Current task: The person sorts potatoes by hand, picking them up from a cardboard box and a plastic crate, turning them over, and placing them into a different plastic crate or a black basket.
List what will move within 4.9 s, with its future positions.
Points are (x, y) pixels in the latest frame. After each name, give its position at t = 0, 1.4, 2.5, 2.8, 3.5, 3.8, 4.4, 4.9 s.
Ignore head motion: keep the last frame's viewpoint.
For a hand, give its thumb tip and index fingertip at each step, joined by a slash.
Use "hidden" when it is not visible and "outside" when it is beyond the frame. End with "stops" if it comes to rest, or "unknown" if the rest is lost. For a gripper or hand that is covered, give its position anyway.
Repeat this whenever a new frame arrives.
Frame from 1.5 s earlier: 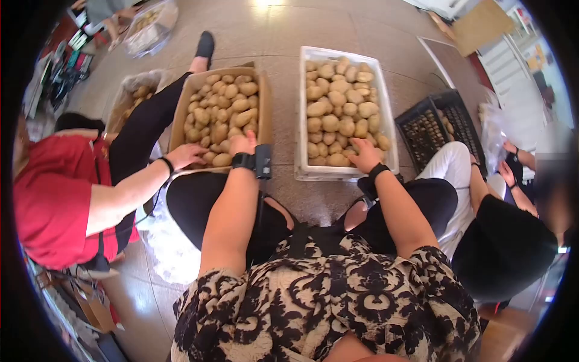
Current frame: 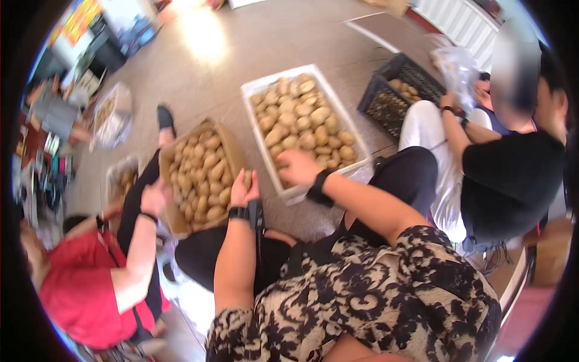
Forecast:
round tan potato: hidden (335, 154) (247, 179) (231, 181) hidden hidden hidden hidden
oval tan potato: hidden hidden hidden hidden (326, 141) (328, 145) (324, 153) (301, 156)
left hand: (242, 170)/(247, 167) (220, 180)/(225, 176) (239, 172)/(243, 173) (218, 178)/(225, 178) (211, 186)/(220, 185) (204, 189)/(218, 185) (209, 191)/(216, 185) (241, 173)/(248, 172)
right hand: (284, 173)/(279, 160) (329, 162)/(337, 154) (294, 152)/(292, 139) (322, 147)/(322, 132) (325, 149)/(325, 132) (327, 151)/(327, 134) (323, 161)/(322, 147) (301, 162)/(302, 151)

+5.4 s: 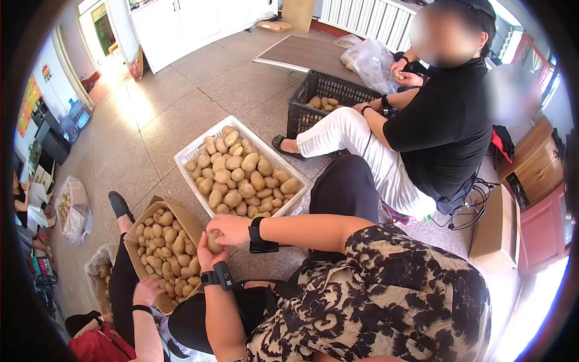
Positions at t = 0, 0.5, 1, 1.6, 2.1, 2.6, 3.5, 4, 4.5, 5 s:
oval tan potato: (215, 242) (198, 248) (185, 253) hidden hidden hidden hidden hidden hidden hidden
oval brown potato: hidden hidden hidden hidden hidden (260, 194) (214, 240) (202, 248) (189, 253) hidden
left hand: (204, 230)/(212, 229) (188, 242)/(194, 239) (176, 257)/(182, 255) (182, 254)/(183, 249) (191, 244)/(196, 239) (196, 240)/(200, 236) (202, 232)/(209, 230) (191, 240)/(196, 242) (178, 256)/(183, 249) (181, 261)/(183, 255)
right hand: (220, 241)/(211, 232) (264, 217)/(261, 202) (265, 217)/(257, 208) (264, 218)/(257, 209) (264, 218)/(257, 209) (265, 200)/(257, 191) (220, 236)/(213, 225) (257, 220)/(255, 208) (257, 223)/(255, 213) (256, 224)/(256, 215)

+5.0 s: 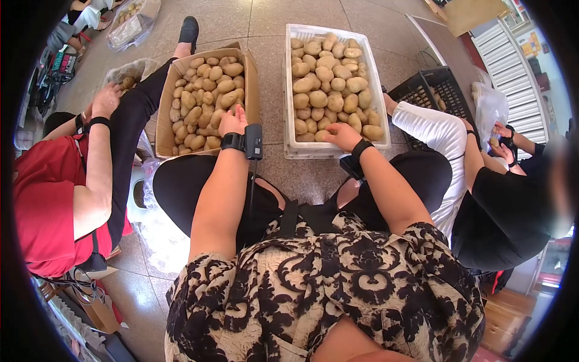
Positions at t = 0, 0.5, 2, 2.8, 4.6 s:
small tan potato: (323, 136) (323, 136) (263, 118) hidden hidden
left hand: (220, 115)/(226, 112) (242, 108)/(249, 107) (257, 106)/(261, 111) (216, 115)/(227, 111) (229, 120)/(228, 123)
right hand: (324, 138)/(327, 130) (320, 141)/(329, 137) (323, 119)/(320, 113) (326, 127)/(325, 120) (351, 123)/(357, 116)

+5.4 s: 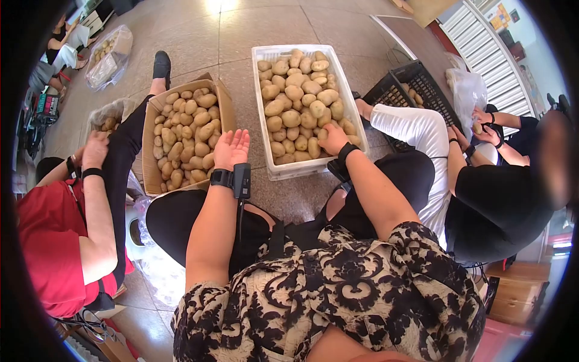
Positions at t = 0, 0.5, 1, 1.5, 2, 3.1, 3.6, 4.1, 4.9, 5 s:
pale oval potato: (323, 134) (289, 129) (233, 145) (200, 152) hidden hidden hidden hidden hidden hidden
yellowish potato: hidden hidden hidden (314, 112) (316, 112) (235, 146) (197, 152) hidden hidden hidden
large round potato: hidden hidden hidden hidden hidden hidden (319, 133) (323, 142) (285, 135) (265, 133)
left hand: (225, 133)/(232, 132) (244, 131)/(252, 132) (228, 133)/(231, 135) (210, 148)/(209, 155) (214, 144)/(219, 141) (229, 132)/(234, 137) (194, 144)/(207, 144) (189, 161)/(207, 152) (226, 136)/(234, 136) (229, 135)/(237, 136)
right hand: (320, 142)/(326, 127) (293, 135)/(288, 126) (303, 127)/(300, 116) (314, 122)/(314, 104) (317, 120)/(317, 108) (279, 136)/(279, 123) (322, 137)/(329, 126) (319, 155)/(321, 141) (285, 129)/(285, 126) (276, 128)/(274, 122)

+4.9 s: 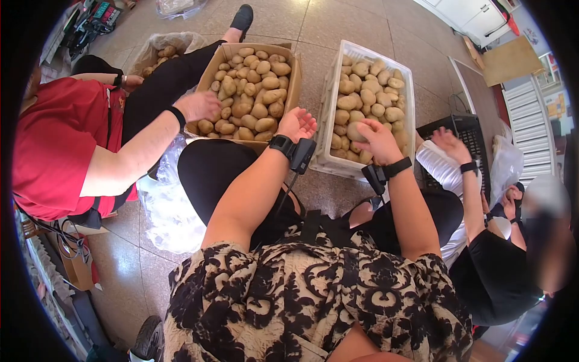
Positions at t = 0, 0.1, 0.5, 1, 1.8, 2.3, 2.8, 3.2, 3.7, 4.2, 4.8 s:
large round potato: (356, 132) (342, 121) (300, 119) (275, 109) hidden hidden hidden hidden hidden hidden hidden
large oval potato: hidden hidden hidden (383, 130) (396, 133) (389, 137) (354, 121) (297, 123) (261, 111) hidden hidden
left hand: (296, 108)/(303, 112) (300, 109)/(307, 113) (302, 106)/(302, 110) (255, 107)/(267, 110) (272, 113)/(277, 111) (285, 113)/(292, 113) (297, 112)/(305, 115) (295, 108)/(297, 114) (258, 110)/(273, 112) (263, 114)/(274, 111) (305, 117)/(312, 121)
right hand: (360, 126)/(358, 124) (356, 121)/(353, 116) (365, 135)/(366, 129) (374, 142)/(382, 136) (388, 141)/(402, 128) (384, 141)/(391, 129) (352, 127)/(354, 110) (366, 136)/(372, 123) (380, 152)/(389, 139) (376, 153)/(384, 139) (369, 144)/(376, 133)

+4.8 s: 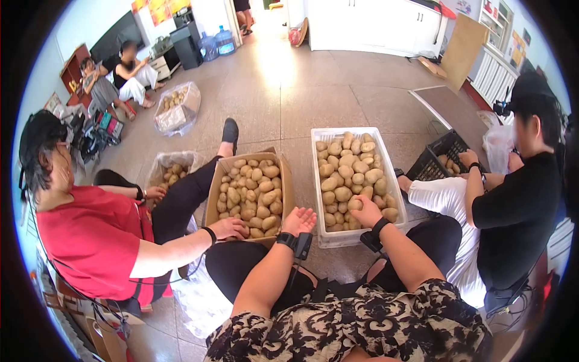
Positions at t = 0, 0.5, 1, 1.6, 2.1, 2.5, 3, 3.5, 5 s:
oval tan potato: (356, 205) (306, 218) (282, 213) (263, 213) hidden hidden hidden hidden hidden
oblong tan potato: hidden hidden (361, 219) (358, 218) (360, 217) (359, 217) (361, 217) (336, 205) (261, 215)
left hand: (296, 208)/(303, 210) (304, 206)/(307, 208) (275, 203)/(280, 204) (252, 212)/(269, 213) (264, 212)/(272, 210) (280, 210)/(288, 210) (284, 211)/(292, 211) (293, 206)/(301, 208) (255, 213)/(267, 210)
right hand: (353, 211)/(357, 199) (334, 217)/(336, 201) (363, 219)/(369, 206) (356, 224)/(360, 208) (358, 224)/(361, 210) (359, 224)/(360, 212) (358, 225)/(361, 211) (334, 210)/(337, 196) (362, 208)/(365, 201)

